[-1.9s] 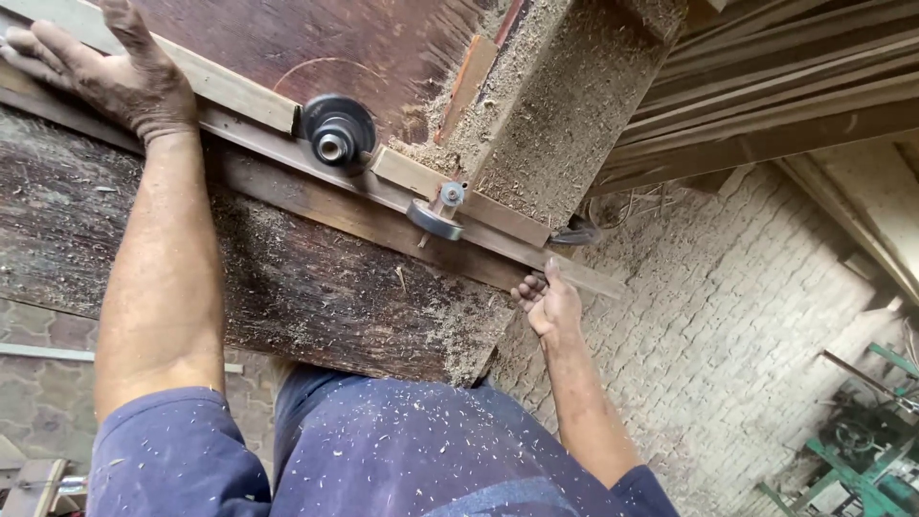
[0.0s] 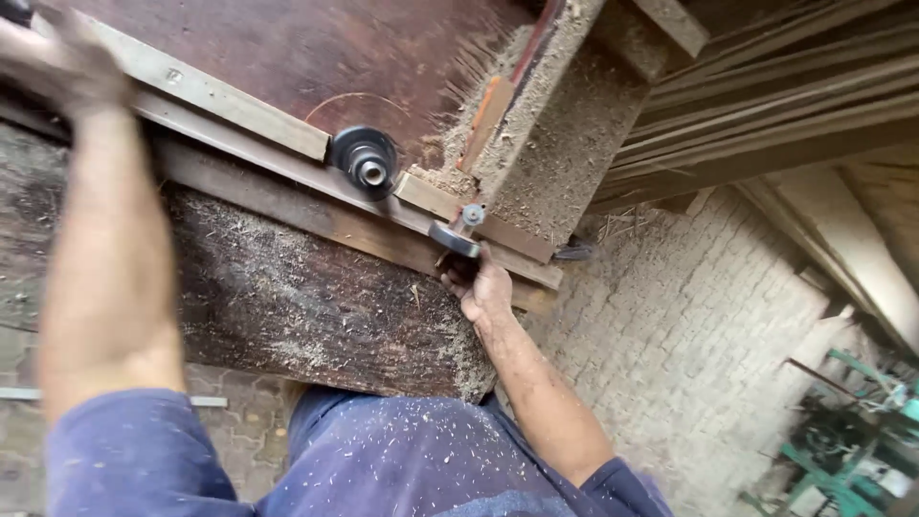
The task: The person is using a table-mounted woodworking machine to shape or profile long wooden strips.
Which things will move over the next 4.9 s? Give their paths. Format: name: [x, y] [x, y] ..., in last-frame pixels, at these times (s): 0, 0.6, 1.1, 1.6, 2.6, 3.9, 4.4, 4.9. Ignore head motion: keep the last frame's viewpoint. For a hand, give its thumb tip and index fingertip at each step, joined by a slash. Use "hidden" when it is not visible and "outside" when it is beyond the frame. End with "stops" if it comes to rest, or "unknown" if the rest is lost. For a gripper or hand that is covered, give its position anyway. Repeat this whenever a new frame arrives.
long profiled wooden strip: [215, 138] [226, 152] [195, 136] [186, 127] [226, 140] outside outside outside
left hand: outside [144, 41]/[44, 30] [88, 28]/outside [54, 19]/outside unknown
right hand: [485, 246]/[472, 244] [524, 277]/[514, 283] [500, 262]/[488, 265] [478, 248]/[464, 244] [475, 249]/[467, 277] [288, 258]/[279, 262] [248, 148]/[235, 160] [239, 120]/[232, 131]

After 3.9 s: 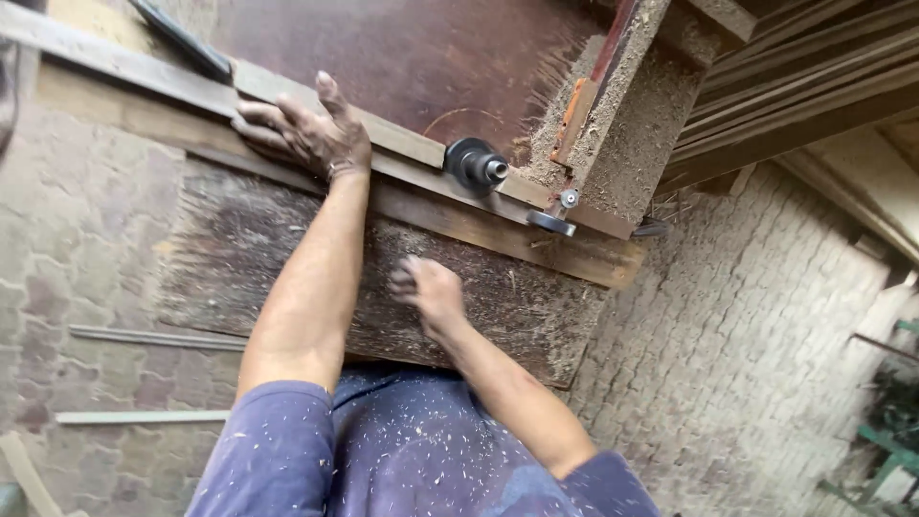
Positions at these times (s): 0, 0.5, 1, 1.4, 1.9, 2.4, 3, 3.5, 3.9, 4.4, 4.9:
long profiled wooden strip: [187, 86] [126, 74] [125, 63] [115, 46] [132, 62] [85, 28] [71, 34] [79, 32] [71, 29] [60, 23] [50, 18]
left hand: [321, 81]/[292, 95] [292, 130]/[210, 83] [18, 66]/outside [16, 39]/outside [17, 50]/outside outside outside [7, 35]/outside [6, 36]/outside [0, 28]/outside outside
right hand: [414, 258]/[404, 263] [374, 167]/[359, 180] [365, 144]/[353, 155] [355, 132]/[346, 144] [344, 136]/[326, 143] [348, 132]/[339, 139] [335, 133]/[324, 139] [330, 129]/[318, 135] [328, 129]/[316, 136] [322, 127]/[308, 133] [317, 123]/[302, 130]

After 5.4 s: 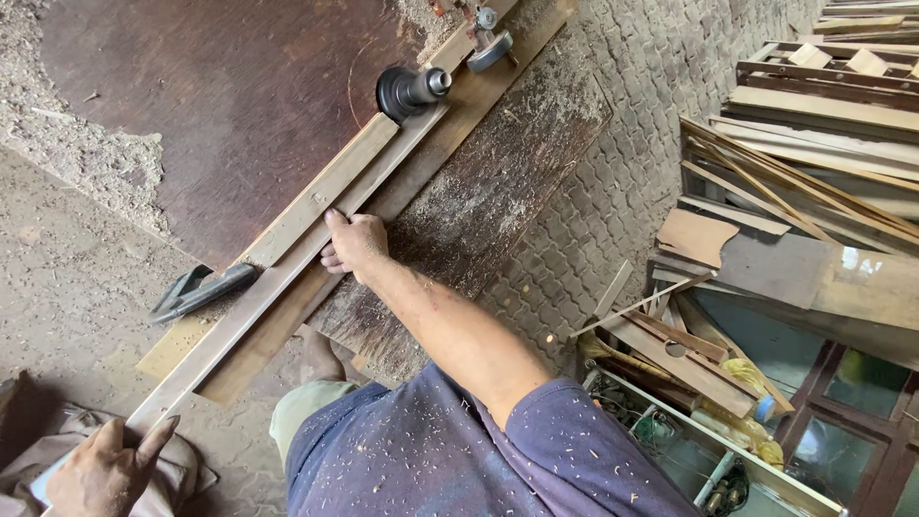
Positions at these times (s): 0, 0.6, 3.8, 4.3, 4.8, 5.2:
long profiled wooden strip: [184, 379] [155, 475] hidden hidden hidden hidden
left hand: [165, 425]/[119, 459] outside outside outside outside outside
right hand: [332, 219]/[331, 234] [282, 308]/[286, 330] unknown

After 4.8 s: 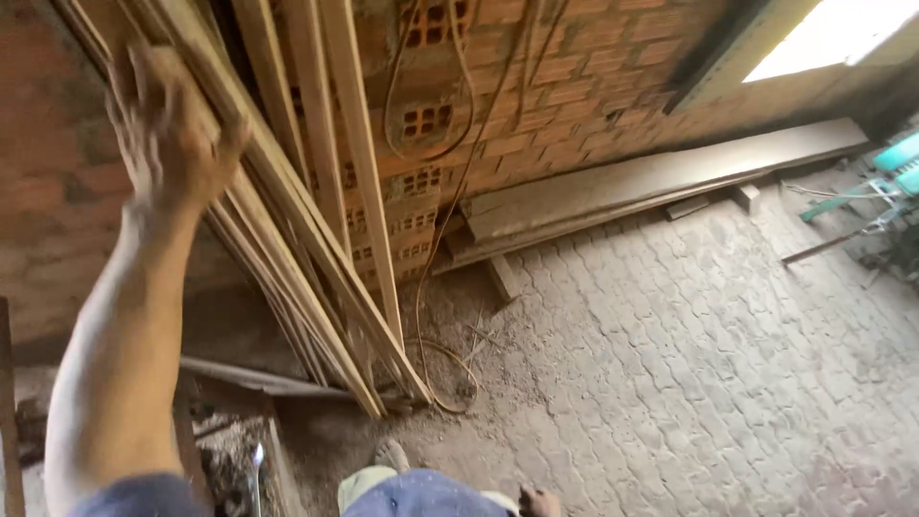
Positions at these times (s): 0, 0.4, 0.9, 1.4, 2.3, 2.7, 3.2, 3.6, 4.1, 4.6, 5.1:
long pale wooden strip: hidden [239, 223] outside outside outside [236, 454] [263, 436] [270, 448] [210, 511] [165, 512] [148, 512]
left hand: [253, 110]/[178, 56] [145, 83]/[142, 62] outside outside outside outside [252, 504]/[270, 509] outside outside outside outside
right hand: [530, 475]/[523, 483] [515, 428]/[514, 430] [499, 334]/[508, 337] [393, 485]/[353, 474] outside [300, 439]/[323, 435] [317, 380]/[341, 370] [363, 365]/[394, 353] [294, 439]/[322, 430] [285, 427]/[317, 412] [271, 426]/[307, 408]

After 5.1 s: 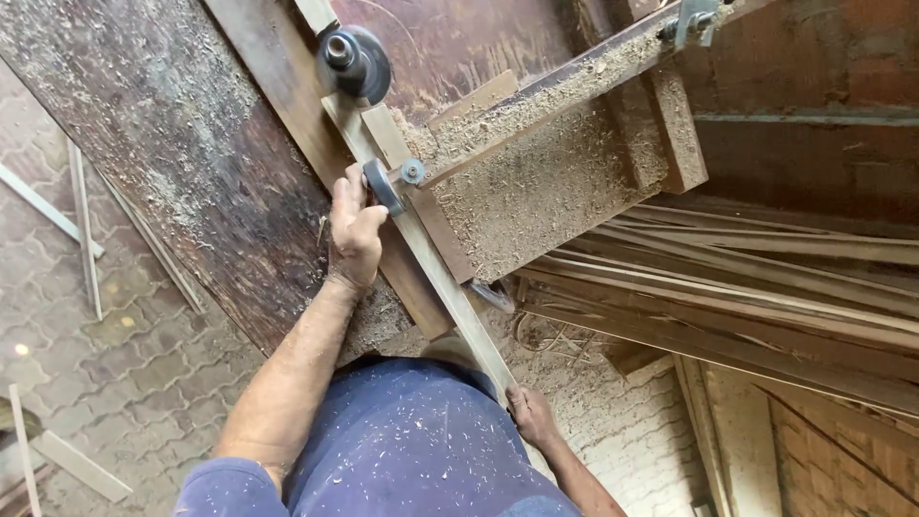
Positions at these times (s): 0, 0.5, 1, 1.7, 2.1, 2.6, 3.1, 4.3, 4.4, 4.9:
long pale wooden strip: [474, 333] [471, 321] [453, 309] [425, 289] [456, 291] [414, 209] [381, 179] [331, 66] [326, 74] [308, 28]
left hand: [379, 216]/[376, 196] [415, 282]/[395, 238] [390, 257]/[389, 237] [341, 217]/[344, 168] [168, 73]/[189, 97] outside outside outside outside outside
right hand: [511, 390]/[517, 413] [511, 386]/[518, 410] [497, 377]/[505, 402] [468, 343]/[471, 377] [476, 335]/[474, 367] [487, 305]/[496, 321] [438, 274]/[413, 275] [384, 164]/[388, 170] [376, 164]/[371, 166] [418, 227]/[410, 226]

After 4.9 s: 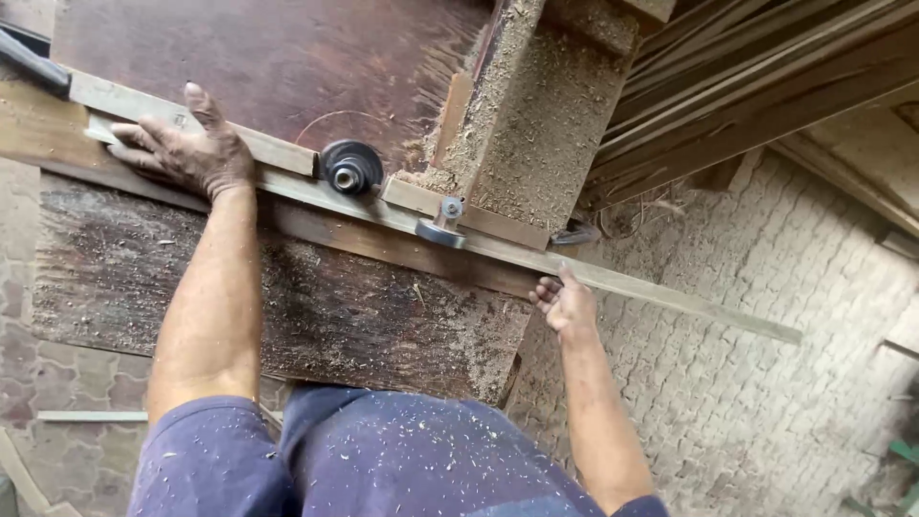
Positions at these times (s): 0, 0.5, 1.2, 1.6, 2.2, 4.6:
long pale wooden strip: [409, 223] [413, 223] [384, 214] [362, 216] [361, 193] [333, 181]
left hand: [188, 93]/[129, 113] [186, 84]/[132, 101] [158, 69]/[96, 72] [130, 101]/[127, 78] [238, 84]/[181, 92] [273, 70]/[209, 59]
right hand: [564, 265]/[556, 268] [560, 269]/[548, 271] [548, 266]/[536, 269] [538, 261]/[526, 261] [510, 260]/[498, 262] [533, 238]/[526, 252]

